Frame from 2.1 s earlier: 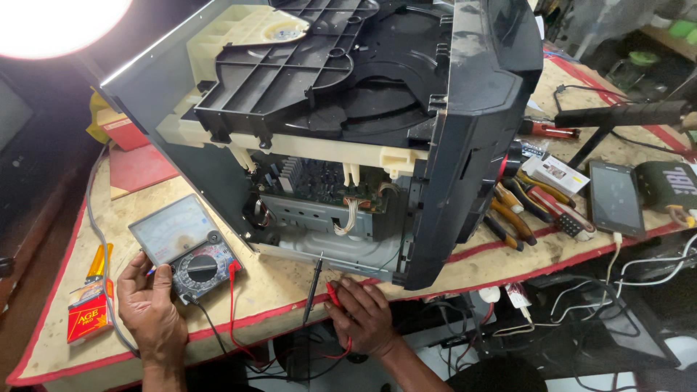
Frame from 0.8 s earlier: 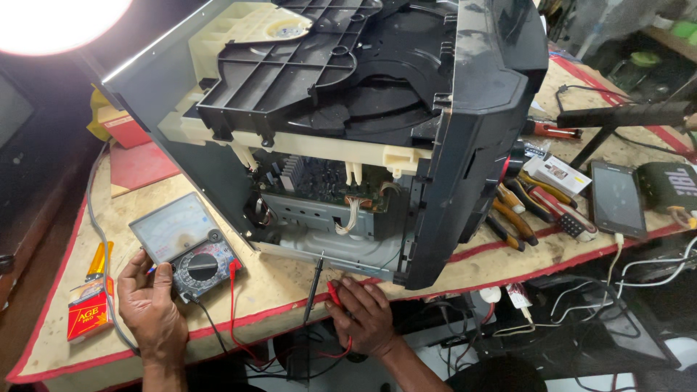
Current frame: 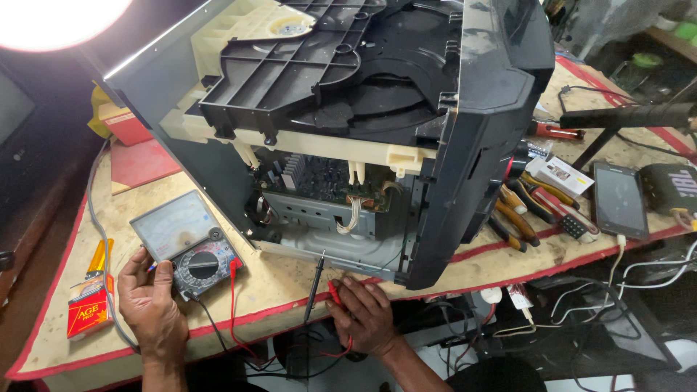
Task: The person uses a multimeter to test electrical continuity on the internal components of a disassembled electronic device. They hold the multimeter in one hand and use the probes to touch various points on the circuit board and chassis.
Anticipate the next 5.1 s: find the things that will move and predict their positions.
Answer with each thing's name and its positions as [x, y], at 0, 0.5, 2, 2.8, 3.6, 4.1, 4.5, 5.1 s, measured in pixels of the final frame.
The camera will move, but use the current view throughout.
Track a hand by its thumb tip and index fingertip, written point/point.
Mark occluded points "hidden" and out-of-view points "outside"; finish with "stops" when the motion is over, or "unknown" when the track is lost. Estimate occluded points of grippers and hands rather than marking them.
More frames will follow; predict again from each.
red test probe with lead: [334, 294] [333, 293] [341, 293] [375, 266] [380, 215] [382, 214] stops
right hand: [333, 316]/[326, 302] [332, 315]/[327, 302] [338, 319]/[334, 307] [371, 286]/[370, 271] [379, 228]/[383, 204] [382, 223]/[387, 207] [385, 221]/[385, 206] [389, 223]/[388, 208]

